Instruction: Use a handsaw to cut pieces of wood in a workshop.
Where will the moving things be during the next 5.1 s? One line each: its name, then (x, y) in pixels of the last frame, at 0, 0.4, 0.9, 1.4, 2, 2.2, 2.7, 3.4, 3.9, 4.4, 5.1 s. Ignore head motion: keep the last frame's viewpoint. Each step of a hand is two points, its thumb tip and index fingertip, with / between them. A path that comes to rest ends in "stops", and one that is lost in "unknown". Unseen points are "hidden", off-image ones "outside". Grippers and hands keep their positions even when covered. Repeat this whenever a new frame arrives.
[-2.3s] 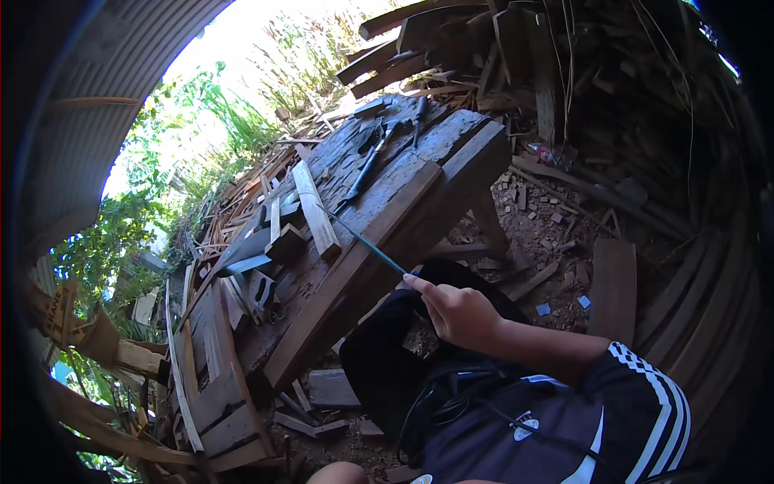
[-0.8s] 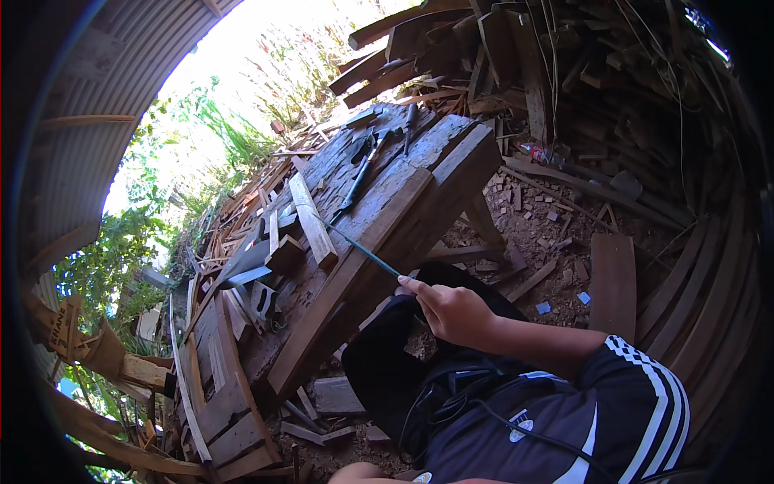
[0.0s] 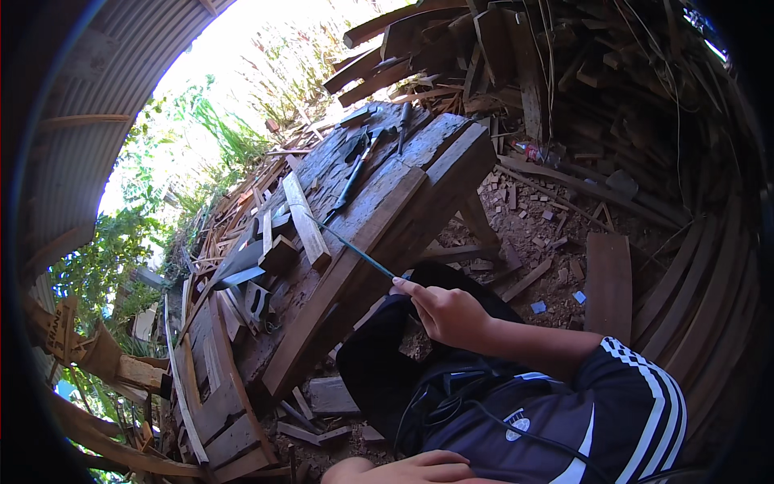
green hacksaw: (360, 253) (354, 253) (344, 230) (361, 251) (361, 239) (336, 234) (369, 247) (391, 233) (360, 224) (350, 229) (364, 239)
long brown wooden plank: (339, 276) (339, 276) (330, 284) (322, 296) (322, 294) (321, 296) (320, 298) (323, 297) (323, 295) (327, 282) (319, 280)
left hand: outside/(468, 475) (335, 301)/(302, 286) (353, 290)/(324, 278) (359, 285)/(326, 275) (364, 280)/(331, 271) (361, 281)/(330, 274) (362, 281)/(328, 275) (365, 278)/(331, 271) (365, 281)/(329, 275) (358, 280)/(323, 271) (352, 272)/(320, 271)
right hand: (416, 306)/(400, 276) (415, 299)/(400, 272) (397, 262)/(382, 239) (437, 293)/(418, 271) (439, 280)/(423, 258) (393, 254)/(375, 236) (446, 289)/(429, 267) (459, 291)/(465, 299) (408, 261)/(420, 275) (401, 269)/(421, 279) (421, 277)/(443, 288)

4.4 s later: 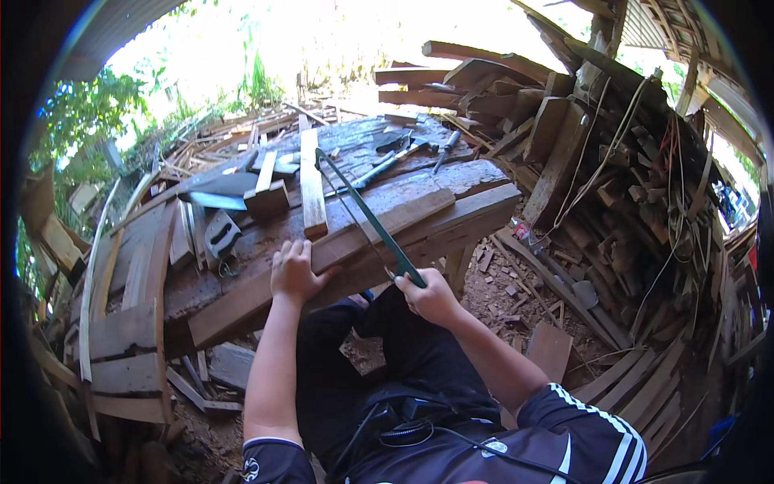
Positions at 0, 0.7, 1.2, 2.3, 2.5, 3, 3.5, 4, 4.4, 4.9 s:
green hacksaw: (366, 215) (376, 233) (381, 249) (365, 216) (389, 249) (363, 222) (348, 201) (372, 224) (368, 226) (357, 202)
right hand: (397, 278)/(411, 297) (415, 295)/(430, 314) (422, 326)/(435, 341) (394, 282)/(407, 301) (429, 326)/(443, 346) (396, 285)/(409, 303) (373, 253)/(385, 271) (412, 292)/(426, 313) (407, 295)/(423, 313) (377, 252)/(388, 267)

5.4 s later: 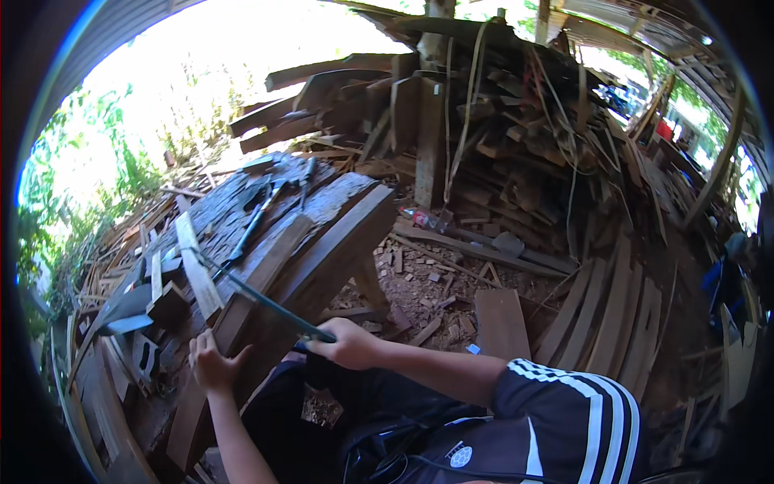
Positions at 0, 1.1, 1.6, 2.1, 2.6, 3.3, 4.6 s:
green hacksaw: (260, 298) (280, 307) (247, 281) (278, 289) (264, 287) (256, 279) (233, 279)
long brown wooden plank: (227, 329) (233, 338) (238, 338) (230, 341) stops
left hand: (251, 348)/(209, 334) (249, 351)/(213, 338) (255, 349)/(219, 338) (259, 345)/(214, 331) (264, 351)/(218, 338) (259, 346)/(226, 329) (265, 340)/(223, 327)
right hand: (309, 347)/(324, 355) (352, 363)/(343, 343) (317, 325)/(299, 296) (358, 339)/(341, 307) (339, 324)/(319, 298) (329, 323)/(310, 295) (292, 308)/(269, 287)

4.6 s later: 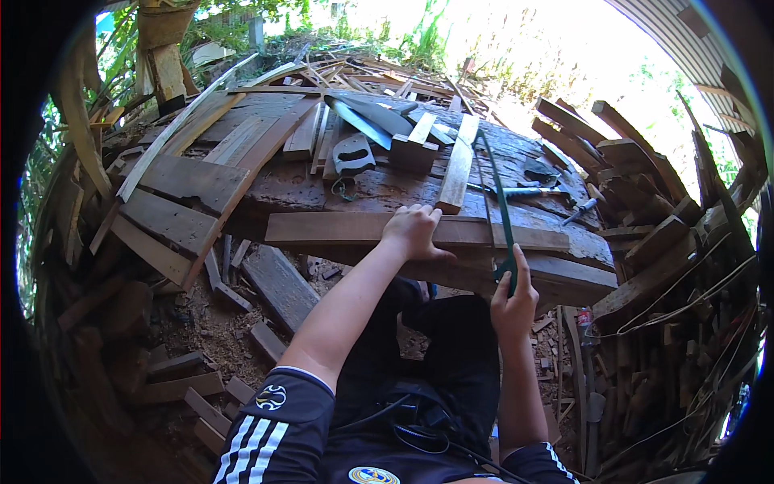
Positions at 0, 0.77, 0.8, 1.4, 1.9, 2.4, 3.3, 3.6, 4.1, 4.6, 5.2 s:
green hacksaw: (502, 208) (513, 207) (515, 206) (510, 193) (522, 264) (513, 226) (518, 266) (517, 221) (513, 231) (522, 273) (516, 263)
right hand: (510, 275)/(518, 246) (520, 275)/(531, 248) (520, 272)/(532, 245) (521, 252)/(527, 230) (523, 350)/(538, 325) (520, 297)/(532, 269) (516, 351)/(532, 325) (522, 279)/(534, 252) (516, 297)/(529, 271) (519, 353)/(535, 330) (514, 338)/(533, 315)

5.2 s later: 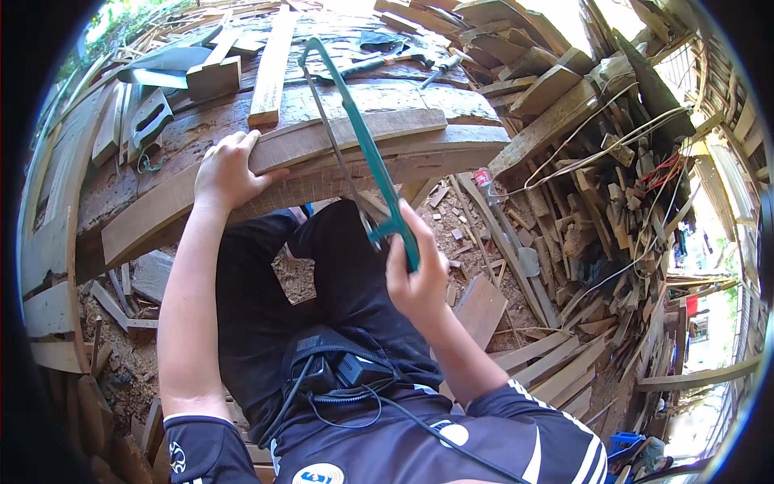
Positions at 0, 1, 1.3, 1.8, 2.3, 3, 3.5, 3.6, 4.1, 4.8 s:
green hacksaw: (366, 148) (361, 119) (356, 119) (345, 95) (376, 157) (373, 159) (331, 97) (347, 118) (346, 86) (344, 81)
long brown wooden plank: (264, 155) (278, 148) (277, 152) (276, 149) (272, 154) (271, 155) (273, 156) (267, 157) (259, 156) (256, 157)
right hand: (401, 240)/(412, 205) (384, 205)/(393, 168) (381, 212)/(392, 173) (367, 179)/(377, 139) (415, 266)/(427, 232) (412, 269)/(423, 233) (357, 178)/(361, 135) (375, 213)/(383, 173) (381, 170)/(386, 137) (379, 150)/(381, 115)

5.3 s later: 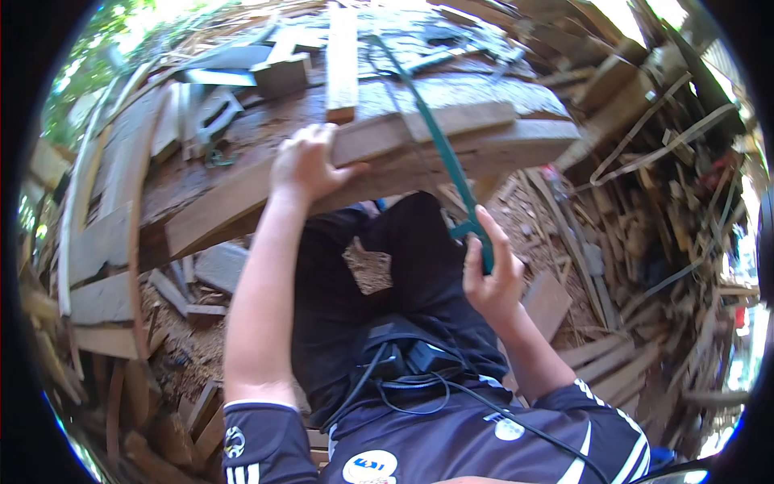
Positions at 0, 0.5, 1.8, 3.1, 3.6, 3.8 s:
green hacksaw: (438, 140) (442, 106) (446, 133) (436, 134) (417, 85) (435, 99)
long brown wooden plank: (336, 148) (350, 150) (344, 144) (349, 149) (349, 146) (361, 150)
left hand: (367, 169)/(331, 127) (362, 172)/(331, 130) (349, 168)/(319, 127) (356, 171)/(328, 132) stops
right hand: (478, 243)/(486, 209) (457, 192)/(467, 155) (474, 226)/(489, 185) (466, 240)/(477, 199) (440, 164)/(449, 122) (455, 188)/(468, 145)

